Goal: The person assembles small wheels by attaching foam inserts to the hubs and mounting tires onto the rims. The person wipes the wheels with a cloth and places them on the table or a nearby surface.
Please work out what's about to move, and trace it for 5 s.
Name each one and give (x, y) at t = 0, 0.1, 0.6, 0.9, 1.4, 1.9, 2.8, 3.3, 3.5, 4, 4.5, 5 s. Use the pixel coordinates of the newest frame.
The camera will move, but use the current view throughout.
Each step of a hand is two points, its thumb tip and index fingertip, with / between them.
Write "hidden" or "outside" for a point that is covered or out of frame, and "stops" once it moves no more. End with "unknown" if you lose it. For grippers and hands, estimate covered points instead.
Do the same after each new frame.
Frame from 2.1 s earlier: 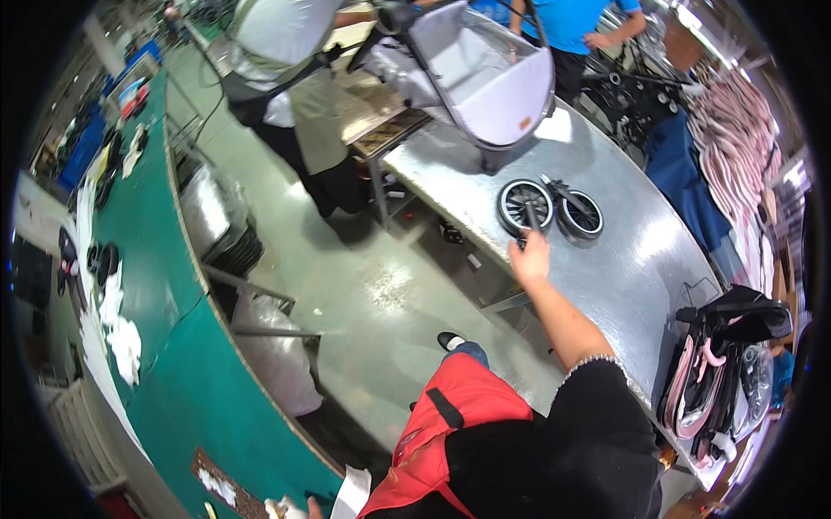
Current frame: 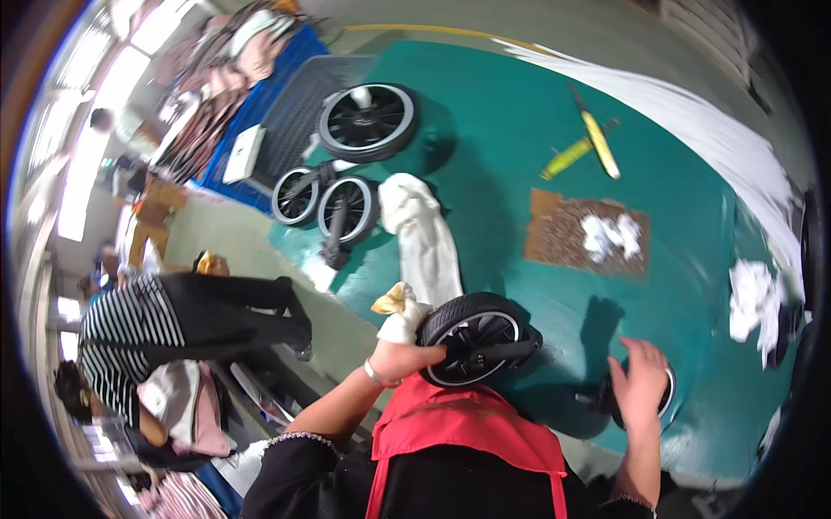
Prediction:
small black caster wheel with fork: (474, 340) (412, 338) (349, 311) (316, 295) (421, 339) (445, 285) (455, 283) stops
small black caster wheel with fork: (641, 393) (649, 387) (649, 387) (649, 387) (649, 387) (649, 387) (587, 402) (569, 378) (515, 336) (580, 377) (636, 336) (656, 305)
long white wiping cloth: (422, 234) (422, 234) (405, 277) (447, 255) (486, 287) (578, 379) (588, 361) (585, 406) (592, 394) (592, 386) stops
left hand: (441, 348)/(440, 316) (391, 364)/(384, 331) (344, 361)/(331, 333) (324, 331)/(293, 297) (406, 320)/(409, 291) (486, 315)/(498, 279) (597, 382)/(595, 366) (550, 372)/(562, 338) (492, 341)/(506, 300) (556, 394)/(573, 340) (615, 407)/(638, 387) (622, 335)/(644, 299)
right hand: (607, 370)/(618, 347) (509, 323)/(505, 279) (330, 349)/(304, 333) (410, 249)/(388, 237) (493, 293)/(489, 288) (658, 426)/(665, 421) (606, 434)/(602, 419) (655, 455)/(654, 447) (667, 446)/(675, 448) (545, 427)/(562, 369) (577, 348)/(596, 298) (594, 294)/(629, 263)

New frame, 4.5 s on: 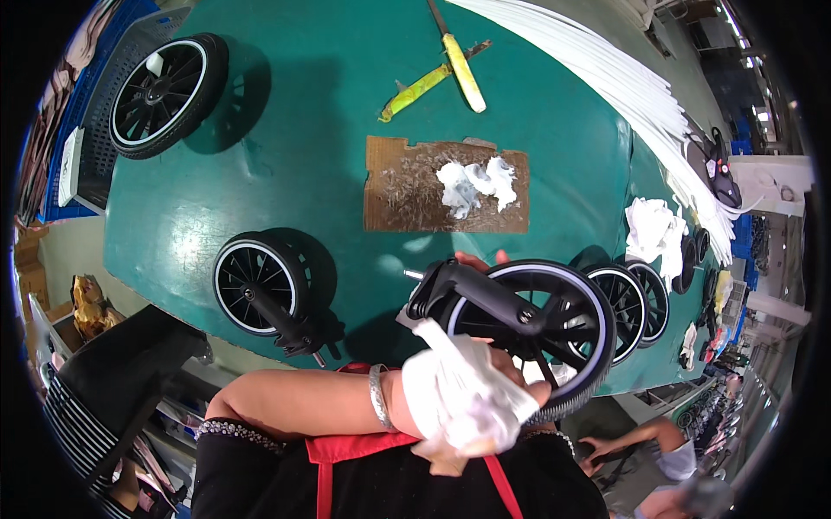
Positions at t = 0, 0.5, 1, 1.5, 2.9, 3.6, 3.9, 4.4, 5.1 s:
small black caster wheel with fork: (261, 287) (261, 287) (261, 287) (251, 281) (222, 310) (199, 295) stops
small black caster wheel with fork: (526, 335) (549, 292) (554, 316) (611, 323) (363, 224) (288, 263) (294, 274) stops
long white wiping cloth: (552, 376) (552, 376) (552, 376) (552, 376) (552, 376) (552, 376) (552, 376) (549, 359) (484, 405)
large black spoked wheel: (615, 311) (615, 311) (615, 311) (615, 311) (615, 311) (599, 310) (560, 344) (515, 361) (573, 314)
left hand: (510, 438)/(535, 405) (507, 340)/(533, 292) (455, 373)/(489, 324) (300, 344)/(315, 308) (225, 260)/(202, 240) (272, 266)/(263, 232) (519, 325)/(537, 279) (472, 386)/(471, 377) (533, 376)/(520, 350)
right hand: (452, 335)/(466, 270) (463, 260)/(506, 220) (486, 257)/(519, 224) (569, 336)/(555, 265) (343, 314)/(349, 304) (601, 344)/(602, 350) (571, 364)/(574, 343) (541, 367)/(555, 362) (503, 370)/(479, 353)

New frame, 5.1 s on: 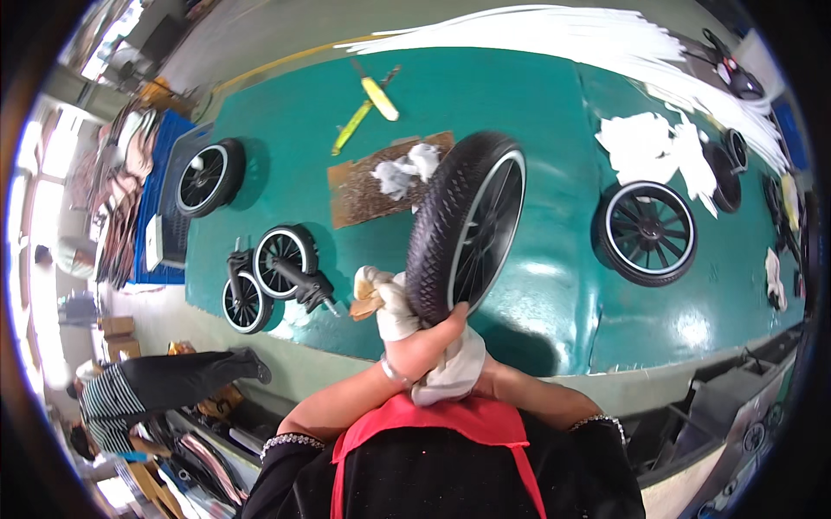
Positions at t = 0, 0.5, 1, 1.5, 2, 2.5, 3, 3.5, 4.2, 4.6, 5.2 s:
long white wiping cloth: (452, 366) (555, 299) (574, 322) stops
large black spoked wheel: (467, 227) (326, 162) (352, 159) (293, 189) (303, 321) (291, 342) (397, 306) (426, 287) (422, 282) stops
large black spoked wheel: (648, 232) (648, 232) (648, 232) (652, 226) (476, 137) (472, 133) (561, 213) (553, 251) stops
left hand: (457, 307)/(425, 276) (283, 213)/(296, 208) (309, 191)/(328, 185) (264, 243)/(289, 221) (265, 342)/(284, 319) (263, 370)/(280, 351) (386, 353)/(379, 322) (419, 353)/(421, 337) (387, 362)/(388, 350) (293, 359)/(292, 351) (187, 299)/(186, 296)
right hand: (441, 313)/(424, 302) (577, 300)/(589, 277) (600, 289)/(608, 278) (660, 263)/(651, 261) (523, 168)/(504, 167) (517, 156)/(498, 156) (575, 268)/(591, 255) (566, 303)/(561, 293) (570, 310)/(562, 290) (466, 340)/(453, 336) (214, 290)/(204, 291)

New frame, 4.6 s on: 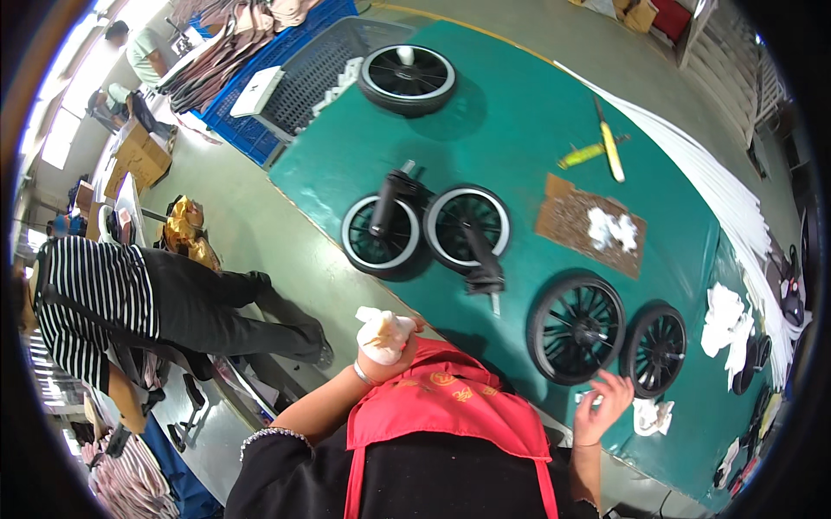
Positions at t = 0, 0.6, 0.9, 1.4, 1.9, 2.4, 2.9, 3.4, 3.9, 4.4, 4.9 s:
white foam sleeve: hidden hidden hidden hidden hidden hidden (364, 285) (607, 345) (589, 331) (602, 336) (602, 336)
white foam sleeve: hidden hidden hidden hidden hidden (305, 87) (355, 306) (615, 357) (621, 381) (685, 385) (686, 360)
white foam sleeve: hidden hidden hidden hidden hidden hidden (261, 189) (342, 274) (397, 304) (456, 319) (531, 365)
white foam sleeve: hidden hidden hidden hidden hidden hidden (261, 178) (330, 258) (379, 288) (437, 304) (513, 357)
left hand: (410, 333)/(418, 325) (284, 185)/(287, 180) (296, 128)/(296, 123) (361, 109)/(365, 100) (368, 111)/(367, 104) (291, 82)/(303, 79) (249, 196)/(261, 200) (325, 287)/(348, 285) (378, 318)/(404, 313) (437, 337)/(463, 330) (516, 388)/(534, 371)
right hand: (595, 392)/(594, 385) (354, 202)/(343, 196) (307, 117)/(305, 105) (371, 105)/(371, 93) (376, 104)/(378, 97) (294, 84)/(304, 74) (370, 302)/(397, 311) (603, 361)/(615, 353) (591, 353)/(595, 343) (676, 390)/(689, 393) (677, 372)/(684, 360)

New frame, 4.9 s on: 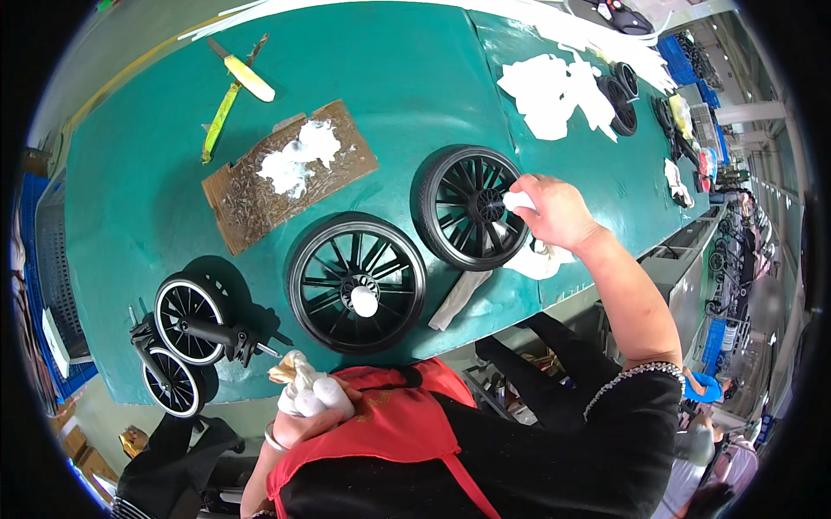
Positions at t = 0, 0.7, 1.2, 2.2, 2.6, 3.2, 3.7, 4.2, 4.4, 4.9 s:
small black caster wheel with fork: (171, 379) (171, 379) (171, 379) (171, 379) (171, 379) (166, 382) (167, 379) (162, 379) (162, 381) (143, 373)
white foam sleeve: (518, 201) (506, 204) (497, 205) stops
white foam sleeve: (330, 392) (341, 387) (284, 387) (297, 365) (279, 349) (270, 362) (270, 362) (270, 362) (270, 362) (229, 360)
white foam sleeve: (309, 401) (318, 397) (267, 399) (246, 342) (251, 344) (133, 282) (133, 297) (131, 302) (137, 309) (104, 325)
left hand: (340, 419)/(342, 386) (354, 409)/(356, 385) (303, 402)/(306, 381) (247, 338)/(247, 322) (249, 332)/(248, 323) (161, 342)/(126, 337) (166, 339)/(137, 332) (164, 339)/(138, 334) (164, 339)/(141, 335) (125, 342)/(107, 348)
right hand: (523, 210)/(520, 191) (519, 220)/(508, 210) (356, 370)/(312, 322) (291, 371)/(299, 353) (274, 356)/(281, 339) (135, 273)/(143, 268) (134, 290)/(142, 286) (133, 306)/(139, 296) (139, 317)/(145, 303) (187, 354)/(163, 319)

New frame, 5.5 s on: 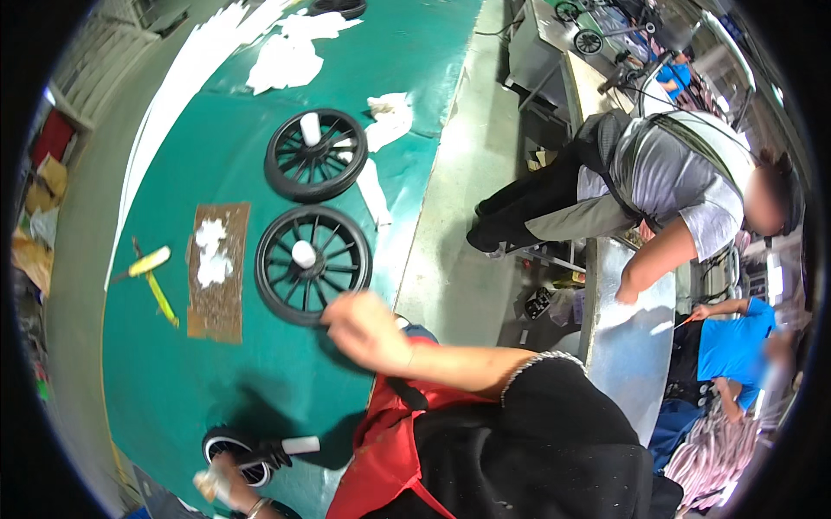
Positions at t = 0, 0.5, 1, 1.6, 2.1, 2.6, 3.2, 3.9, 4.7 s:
small black caster wheel with fork: (284, 518) outside outside outside outside outside outside outside hidden
large black spoked wheel: (312, 265) (315, 271) (251, 417) outside outside hidden hidden outside hidden
large black spoked wheel: (316, 154) (311, 155) (319, 171) (154, 472) (163, 470) (153, 461) (153, 461) (153, 461) hidden
white foam sleeve: (304, 254) (299, 266) (227, 413) (159, 453) (134, 466) (136, 464) (136, 464) (136, 464) hidden
white foam sleeve: (310, 128) (307, 126) (277, 181) hidden hidden hidden hidden hidden hidden
small black caster wheel with fork: hidden hidden hidden hidden hidden (587, 435) (654, 334) (618, 388) (304, 357)
left hand: (228, 455)/(222, 457) (296, 328)/(298, 344) (270, 442)/(273, 441) (192, 481)/(196, 480) (183, 491)/(181, 487) (201, 477)/(201, 471) (306, 358)/(282, 346) (487, 381)/(489, 389) (239, 353)/(232, 346)
right hand: (341, 330)/(336, 315) (338, 157)/(351, 159) (346, 135)/(345, 132) (210, 489)/(182, 487) (206, 495)/(189, 493) (250, 471)/(235, 473) (605, 343)/(618, 334) (548, 411)/(556, 394) (451, 380)/(444, 372)

